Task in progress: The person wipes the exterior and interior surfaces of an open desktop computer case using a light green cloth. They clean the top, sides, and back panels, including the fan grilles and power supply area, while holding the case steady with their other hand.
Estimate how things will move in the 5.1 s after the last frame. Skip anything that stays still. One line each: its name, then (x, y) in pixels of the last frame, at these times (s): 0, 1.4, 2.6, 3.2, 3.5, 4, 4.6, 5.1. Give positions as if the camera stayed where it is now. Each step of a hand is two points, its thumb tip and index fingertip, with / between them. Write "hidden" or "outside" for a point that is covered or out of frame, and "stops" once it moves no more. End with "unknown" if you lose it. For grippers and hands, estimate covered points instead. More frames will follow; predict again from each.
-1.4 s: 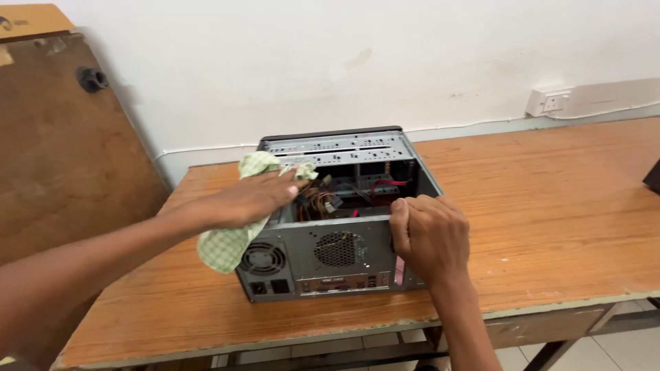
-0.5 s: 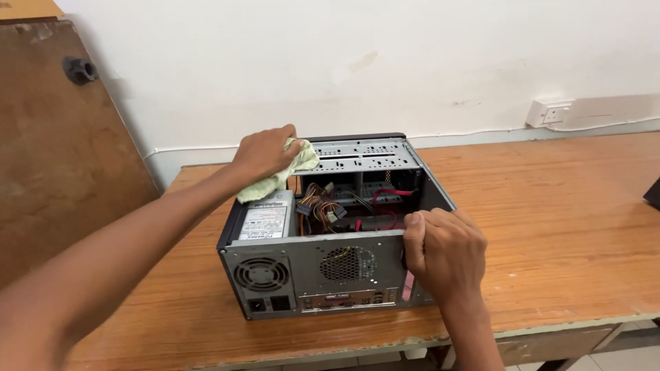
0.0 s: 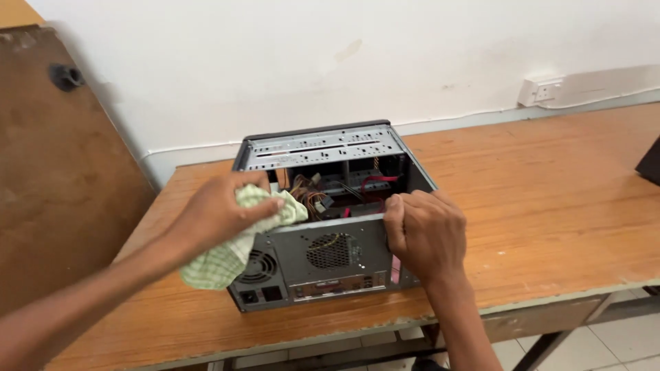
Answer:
light green checked cloth: (239, 235) (267, 167) (274, 150) (257, 224) (272, 155) (269, 201) (274, 158) (362, 147)
open grey desktop computer case: (328, 216) (315, 215) (316, 214) (320, 214) (318, 214) (314, 214) (322, 215) (329, 216)
left hand: (284, 203)/(270, 210) (292, 154)/(279, 154) (289, 131)/(279, 138) (256, 234)/(243, 237) (289, 146)/(278, 149) (274, 202)/(263, 213) (294, 136)/(286, 148) (390, 127)/(375, 137)

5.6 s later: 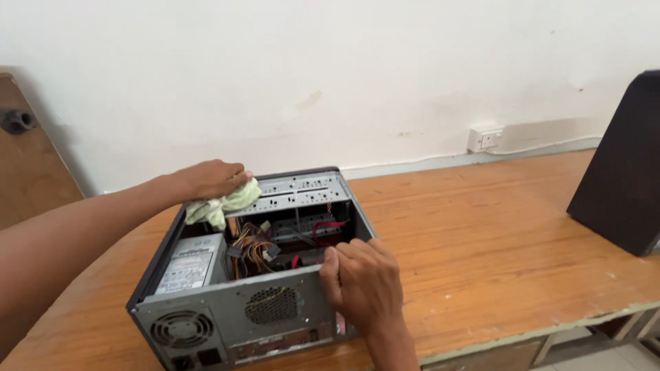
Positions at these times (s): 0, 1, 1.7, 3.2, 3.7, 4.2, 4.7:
light green checked cloth: (223, 204) (311, 189) (327, 182) (288, 187) (255, 192) (336, 185) (241, 190)
open grey desktop computer case: (263, 268) (261, 265) (271, 266) (269, 266) (271, 266) (278, 268) (261, 265)
left hand: (249, 175)/(230, 188) (306, 188)/(318, 172) (325, 182)/(337, 165) (283, 187)/(298, 172) (256, 185)/(265, 170) (340, 179)/(350, 168) (245, 176)/(244, 150)
right hand: (330, 248)/(339, 272) (332, 247)/(340, 270) (337, 243)/(343, 270) (343, 235)/(350, 260) (339, 238)/(344, 261) (349, 242)/(355, 268) (332, 235)/(339, 260)

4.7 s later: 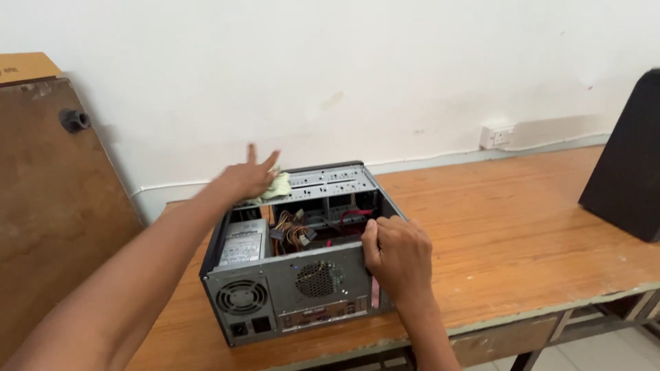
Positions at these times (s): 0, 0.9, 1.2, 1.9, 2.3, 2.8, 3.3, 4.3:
light green checked cloth: (274, 185) (315, 181) (336, 173) (366, 188) (410, 232) (380, 196) (373, 171) (439, 250)
open grey desktop computer case: (307, 247) (329, 259) (316, 249) (302, 261) (292, 264) (296, 264) (307, 260) (293, 269)
left hand: (280, 172)/(277, 148) (227, 235)/(232, 213) (216, 241)/(244, 225) (198, 253)/(224, 236) (195, 254)/(222, 236) (198, 257)/(225, 239) (202, 261)/(228, 245) (191, 257)/(218, 243)
right hand: (372, 221)/(377, 244) (311, 183)/(302, 154) (322, 182)/(313, 160) (372, 188)/(367, 179) (429, 241)/(424, 222) (381, 193)/(378, 196) (377, 162)/(373, 158) (442, 245)/(461, 260)

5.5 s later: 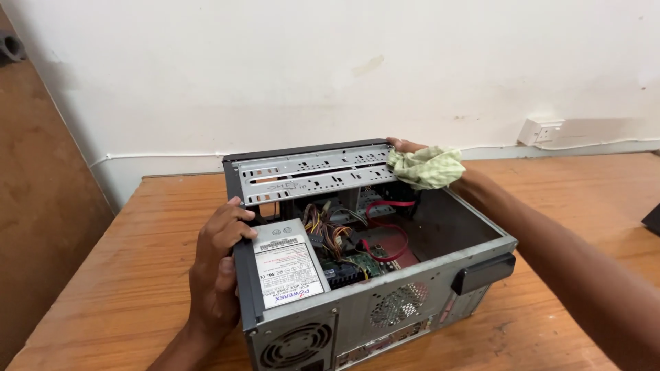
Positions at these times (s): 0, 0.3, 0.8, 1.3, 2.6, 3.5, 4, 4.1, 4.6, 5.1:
light green checked cloth: (426, 167) (428, 173) (462, 260) (467, 275) (305, 281) (315, 274) (399, 285) (396, 283) (321, 271) (441, 289)
open grey desktop computer case: (356, 258) (343, 243) (313, 261) (307, 273) (318, 266) (319, 264) (317, 264) (316, 265) (319, 265) (313, 267)
left hand: (224, 254)/(252, 233) (215, 233)/(240, 217) (179, 236)/(211, 219) (173, 245)/(208, 228) (179, 239)/(212, 221) (180, 236)/(214, 218) (189, 236)/(217, 219) (182, 237)/(214, 218) stops
right hand: (398, 142)/(384, 142) (414, 160)/(397, 154) (454, 228)/(442, 202) (419, 258)/(399, 215) (209, 293)/(230, 273) (236, 247)/(260, 253) (373, 242)/(384, 250) (369, 243)/(379, 253) (236, 262)/(256, 263) (406, 263)/(417, 263)

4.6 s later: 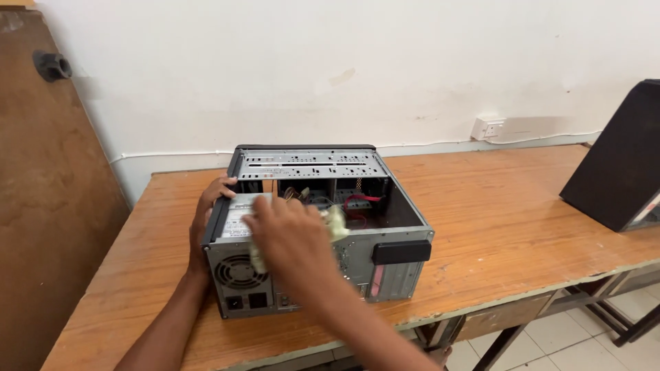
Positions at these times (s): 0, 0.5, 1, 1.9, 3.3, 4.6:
light green checked cloth: (315, 229) (403, 237) (354, 231) (406, 234) (254, 261) (285, 259)
open grey desktop computer case: (315, 229) (310, 231) (315, 231) (310, 232) (326, 227) (339, 228)
left hand: (209, 207)/(231, 196) (210, 207)/(231, 195) (208, 208)/(232, 196) (200, 200)/(225, 186) (236, 265)/(261, 229) (283, 251)/(283, 233)
right hand: (251, 220)/(266, 223) (377, 218)/(386, 219) (292, 225)/(303, 224) (367, 222)/(364, 210) (394, 214)/(395, 232) (420, 221)/(399, 236)

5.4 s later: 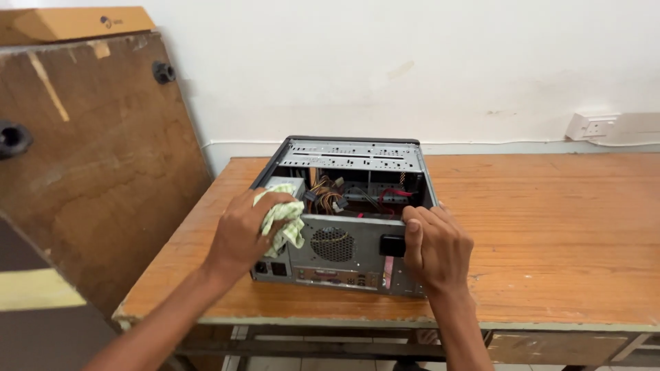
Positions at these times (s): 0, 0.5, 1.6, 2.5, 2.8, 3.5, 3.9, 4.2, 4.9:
light green checked cloth: (282, 218) (287, 237) (299, 242) (332, 242) (346, 243) (347, 229) (347, 228) (343, 234) (337, 234)
left hand: (294, 219)/(290, 199) (314, 268)/(302, 218) (303, 265)/(340, 246) (329, 245)/(370, 265) (347, 250)/(381, 267) (366, 254)/(345, 208) (367, 238)/(353, 210) (362, 268)/(358, 214) (374, 267)/(361, 222)

